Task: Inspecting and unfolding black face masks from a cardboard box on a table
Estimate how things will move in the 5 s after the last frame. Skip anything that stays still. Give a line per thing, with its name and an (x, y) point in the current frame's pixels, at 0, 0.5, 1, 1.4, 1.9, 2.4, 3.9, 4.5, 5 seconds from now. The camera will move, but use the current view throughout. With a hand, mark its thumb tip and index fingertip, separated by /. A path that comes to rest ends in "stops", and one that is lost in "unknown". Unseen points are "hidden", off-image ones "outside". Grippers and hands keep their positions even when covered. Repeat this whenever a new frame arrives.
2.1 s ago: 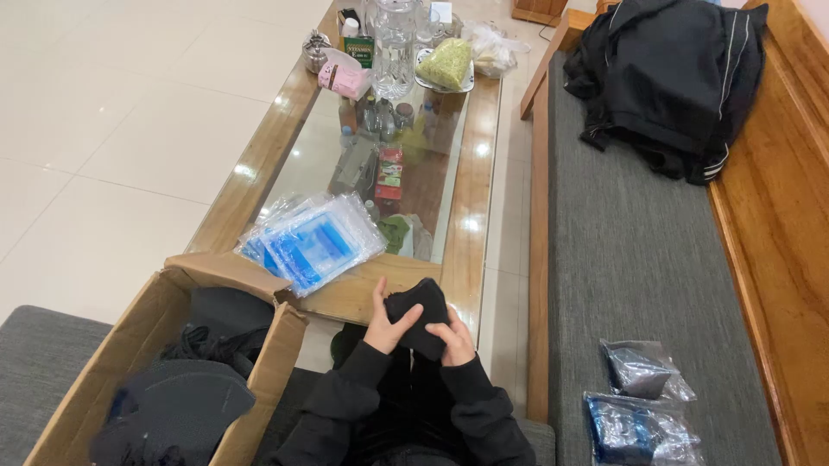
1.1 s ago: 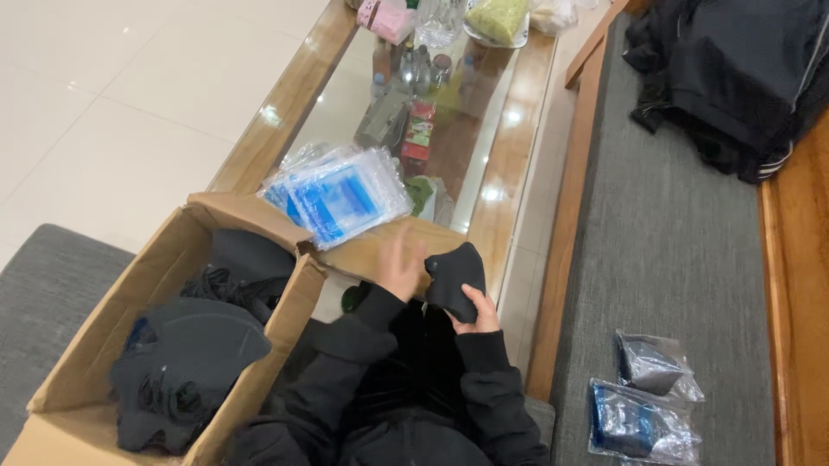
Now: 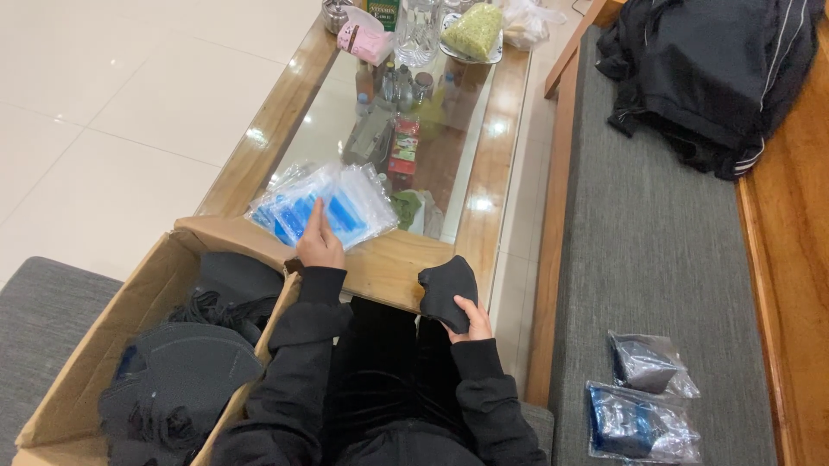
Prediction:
stack of black face masks: (448, 290) (495, 286) (479, 290) (480, 291) (494, 291) (480, 294) (465, 292) (441, 315) (432, 297)
clear plastic bag with blue print: (339, 211) (415, 272) (415, 270) (416, 271) (415, 270) (415, 268) (442, 271) (427, 298) (429, 296)
left hand: (319, 224)/(319, 196) (410, 307)/(421, 287) (438, 300)/(429, 278) (441, 298)/(432, 280) (430, 288)/(426, 282) (429, 288)/(428, 286) (459, 325)/(460, 295) (434, 315)/(423, 288) (442, 324)/(437, 303)
right hand: (464, 297)/(473, 292) (500, 291)/(513, 288) (479, 294)/(496, 288) (480, 295)/(496, 289) (495, 295)/(512, 294) (479, 300)/(496, 291) (454, 298)/(464, 288) (456, 307)/(457, 296) (443, 310)/(451, 291)

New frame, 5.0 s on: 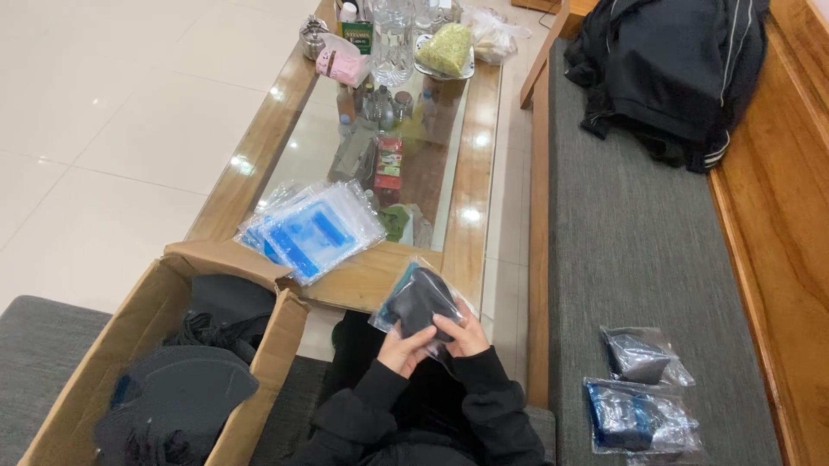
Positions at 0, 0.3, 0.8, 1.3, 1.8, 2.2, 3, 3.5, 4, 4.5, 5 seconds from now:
stack of black face masks: (424, 304) (445, 312) (424, 345) (398, 318) (426, 302) (435, 303) stops
clear plastic bag with blue print: (420, 303) (439, 311) (424, 348) (402, 318) (426, 299) (435, 303) stops
left hand: (434, 329)/(429, 310) (390, 318)/(411, 301) (421, 333)/(421, 314) (390, 297)/(391, 288) (401, 315)/(383, 268) (422, 311)/(421, 281) (421, 304)/(424, 280) stops
right hand: (435, 316)/(441, 297) (454, 318)/(463, 298) (431, 336)/(433, 309) (471, 299)/(489, 281) (433, 316)/(455, 282) (433, 317)/(448, 281) (434, 322)/(456, 280) (434, 321)/(451, 285) (433, 319)/(452, 285) (433, 321)/(450, 291) (433, 321)/(448, 293)

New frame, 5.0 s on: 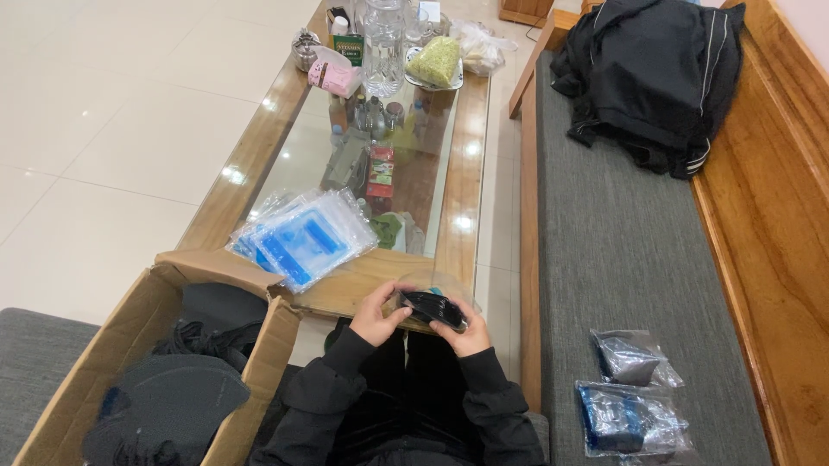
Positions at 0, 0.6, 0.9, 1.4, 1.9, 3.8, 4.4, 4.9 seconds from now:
stack of black face masks: (431, 308) (431, 308) (431, 307) (431, 308) (524, 307) outside hidden hidden
clear plastic bag with blue print: (433, 303) (433, 302) (433, 303) (433, 304) (533, 306) outside hidden hidden
left hand: (414, 308)/(415, 285) (414, 308)/(417, 286) (412, 309)/(416, 288) (412, 308)/(416, 287) (421, 374)/(428, 368) (417, 383)/(424, 376) (378, 378)/(384, 360) (85, 430)/(63, 403)
right hand: (427, 325)/(442, 298) (429, 324)/(445, 298) (429, 325)/(444, 299) (430, 323)/(447, 300) (526, 321)/(540, 310) unknown

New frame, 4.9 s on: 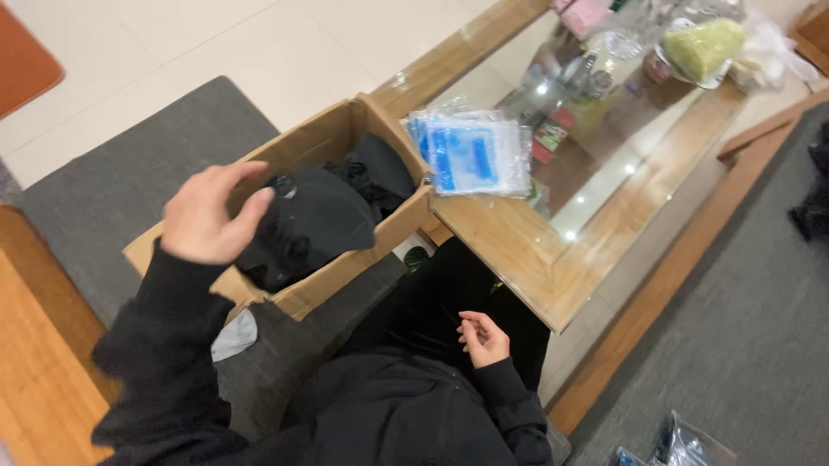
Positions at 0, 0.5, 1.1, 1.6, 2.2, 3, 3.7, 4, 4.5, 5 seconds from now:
stack of black face masks: (311, 220) (316, 225) (321, 220) (307, 222) (528, 295) (538, 273) (536, 272) (537, 273) (534, 275) (545, 266)
left hand: (274, 199)/(269, 170) (321, 228)/(302, 165) (316, 221)/(294, 178) (300, 217)/(270, 193) (521, 295)/(535, 274) (532, 282)/(571, 250) (529, 277)/(568, 249) (525, 284)/(560, 248) (515, 276)/(566, 255) (522, 290)/(534, 250)
right hand: (465, 322)/(460, 314) (462, 327)/(457, 320) (462, 326)/(454, 320) (463, 327)/(455, 322) (512, 299)/(565, 271) (532, 280)/(561, 266) (535, 293)/(554, 270) (533, 293)/(561, 267) (528, 292)/(544, 272) (545, 286)/(564, 277)

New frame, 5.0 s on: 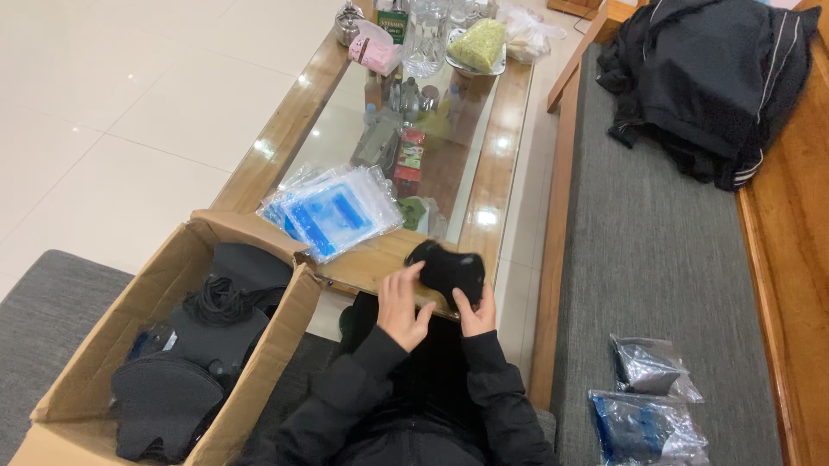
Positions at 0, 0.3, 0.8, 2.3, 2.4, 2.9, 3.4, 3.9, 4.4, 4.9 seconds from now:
stack of black face masks: (448, 272) (424, 287) (408, 287) (383, 302) (385, 303) (393, 298) stops
left hand: (434, 307)/(425, 267) (443, 316)/(430, 303) (422, 296)/(409, 281) (398, 315)/(388, 300) (398, 314)/(389, 300) (407, 312)/(394, 290) (410, 314)/(397, 296) stops
right hand: (456, 290)/(468, 274) (444, 298)/(455, 278) (435, 304)/(462, 277) (472, 290)/(475, 290) (475, 289)/(479, 289) (457, 296)/(470, 284) (413, 316)/(436, 282) (420, 315)/(434, 286) (416, 317)/(426, 290) (416, 317)/(418, 310)

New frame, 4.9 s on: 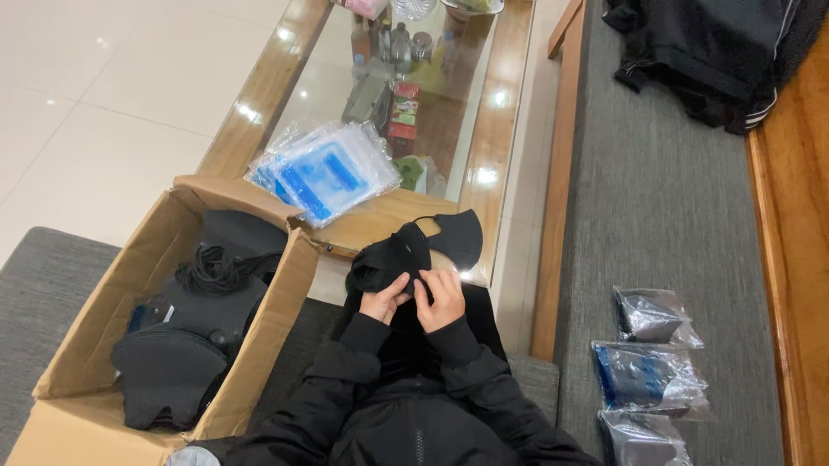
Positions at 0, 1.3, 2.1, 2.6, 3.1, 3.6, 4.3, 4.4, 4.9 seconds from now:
right hand: (415, 280)/(418, 273) (457, 256)/(472, 240) (419, 270)/(431, 246) (416, 275)/(426, 246) (412, 276)/(418, 267) (424, 268)/(426, 261) (464, 247)/(473, 246) (465, 247)/(479, 242) (455, 254)/(466, 240)

